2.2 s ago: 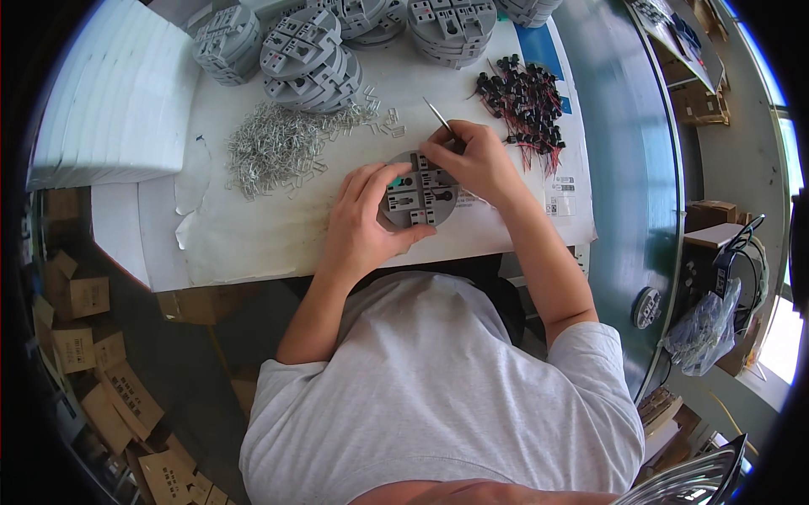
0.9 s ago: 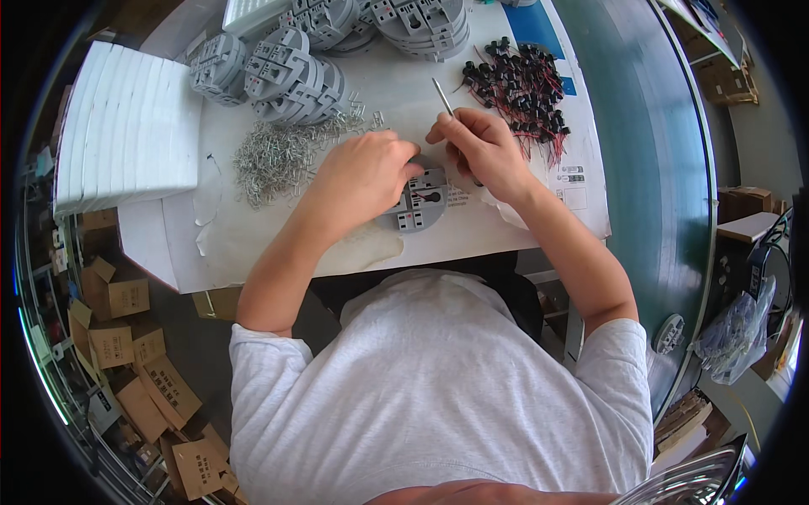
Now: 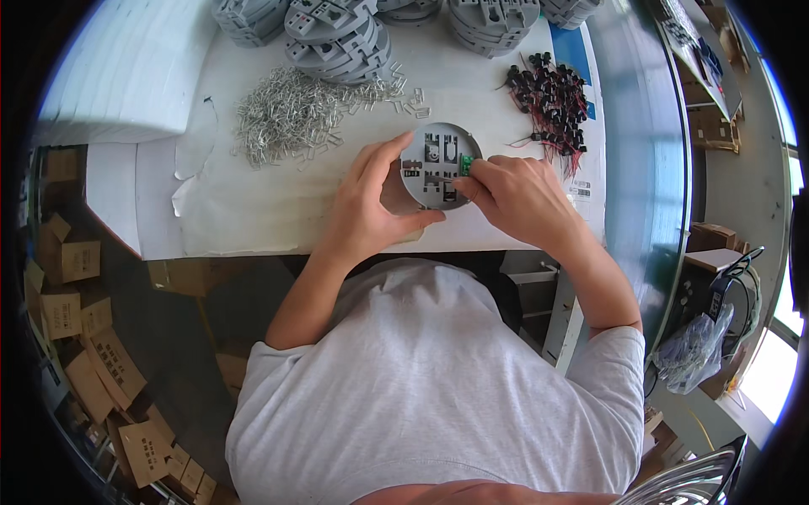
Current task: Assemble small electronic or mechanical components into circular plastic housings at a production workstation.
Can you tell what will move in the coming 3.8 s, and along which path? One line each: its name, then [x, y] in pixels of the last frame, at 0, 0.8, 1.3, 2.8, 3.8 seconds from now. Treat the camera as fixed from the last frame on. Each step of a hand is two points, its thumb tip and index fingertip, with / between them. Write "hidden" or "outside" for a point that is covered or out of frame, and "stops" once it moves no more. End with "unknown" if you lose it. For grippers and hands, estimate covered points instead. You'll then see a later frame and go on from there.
round gray plastic housing: [440, 165] [421, 163] [423, 164] [418, 164] [662, 151]
left hand: [435, 213]/[410, 138] [440, 219]/[413, 140] [441, 219]/[415, 141] [443, 217]/[416, 136] [402, 173]/[409, 162]
right hand: [460, 179]/[488, 186] [449, 180]/[480, 191] [453, 180]/[484, 190] [452, 177]/[492, 186] [680, 160]/[682, 166]

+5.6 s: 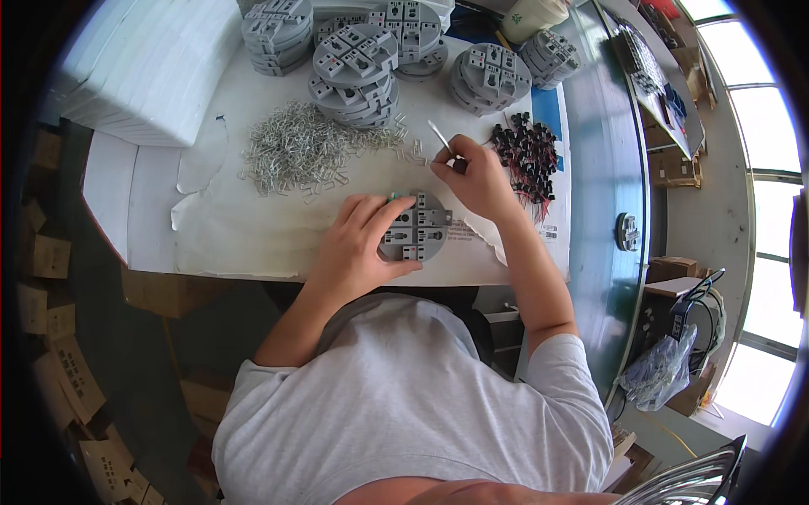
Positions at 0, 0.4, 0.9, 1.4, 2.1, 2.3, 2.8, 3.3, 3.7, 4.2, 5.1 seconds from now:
thin metal hand tool: [447, 146] [456, 158] [454, 152] [450, 157] [451, 165] [448, 160] [473, 162] [498, 170] [508, 175] [504, 193] [492, 224]
black component with red wires: hidden hidden hidden hidden hidden hidden hidden hidden [505, 188] [491, 199] [456, 228]
small green component: [393, 196] hidden hidden hidden hidden hidden [417, 197] [418, 196] [428, 199] stops
right hand: [435, 169]/[439, 163] [440, 182]/[440, 173] [444, 175]/[455, 167] [440, 188]/[441, 179] [427, 197]/[439, 179] [428, 183]/[439, 180] [454, 168]/[446, 181] [483, 179]/[481, 172] [510, 192]/[509, 180] [469, 219]/[473, 209] [454, 236]/[459, 221]

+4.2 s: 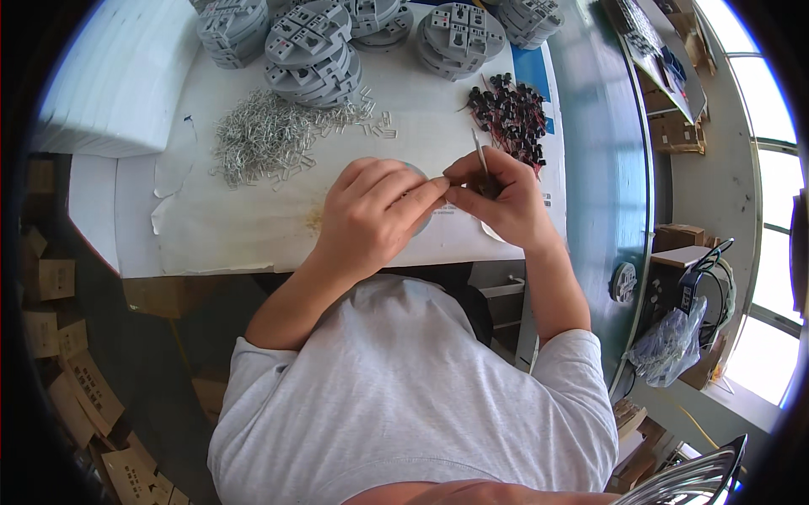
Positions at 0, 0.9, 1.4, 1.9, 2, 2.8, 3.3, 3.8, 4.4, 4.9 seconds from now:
thin metal hand tool: [483, 160] [472, 196] [461, 206] [411, 206] [404, 216] [487, 193] [442, 200] [402, 207] stops
black component with red wires: [473, 169] [432, 202] [428, 209] [418, 207] [415, 207] [392, 202] [377, 199] stops
small green component: [401, 173] [404, 172] [404, 172] [403, 169] [403, 168] [414, 212] [430, 201] hidden hidden hidden
left hand: [431, 205]/[437, 180] [411, 209]/[414, 196] [410, 214]/[410, 211] [394, 219]/[385, 205] [394, 227]/[385, 202] [405, 238]/[404, 176] [406, 245]/[381, 160] [415, 248]/[382, 160] [416, 248]/[382, 160] [421, 248]/[381, 161]
right hand: [447, 191]/[450, 180] [431, 211]/[435, 194] [429, 214]/[432, 199] [433, 216]/[426, 202] [432, 225]/[426, 210] [488, 190]/[459, 201] [429, 213]/[451, 221] [417, 214]/[444, 219] stops

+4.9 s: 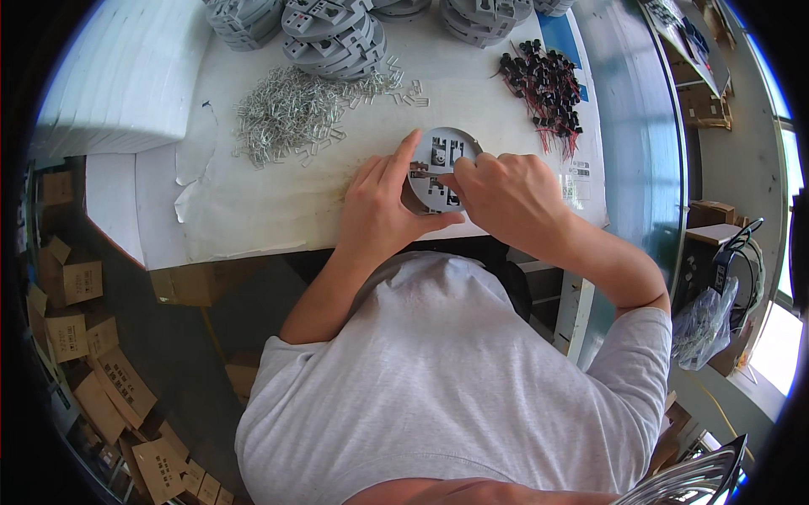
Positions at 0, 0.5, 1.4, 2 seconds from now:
round gray plastic housing: [444, 169] [444, 169] [445, 173] [654, 141]
thin metal hand tool: [434, 175] [432, 178] [498, 181] [683, 150]
left hand: [461, 220]/[415, 131] [463, 219]/[416, 132] [403, 192]/[403, 166] [411, 173]/[414, 155]
right hand: [450, 187]/[479, 188] [448, 189]/[479, 190] [438, 224]/[443, 185] [669, 144]/[678, 151]

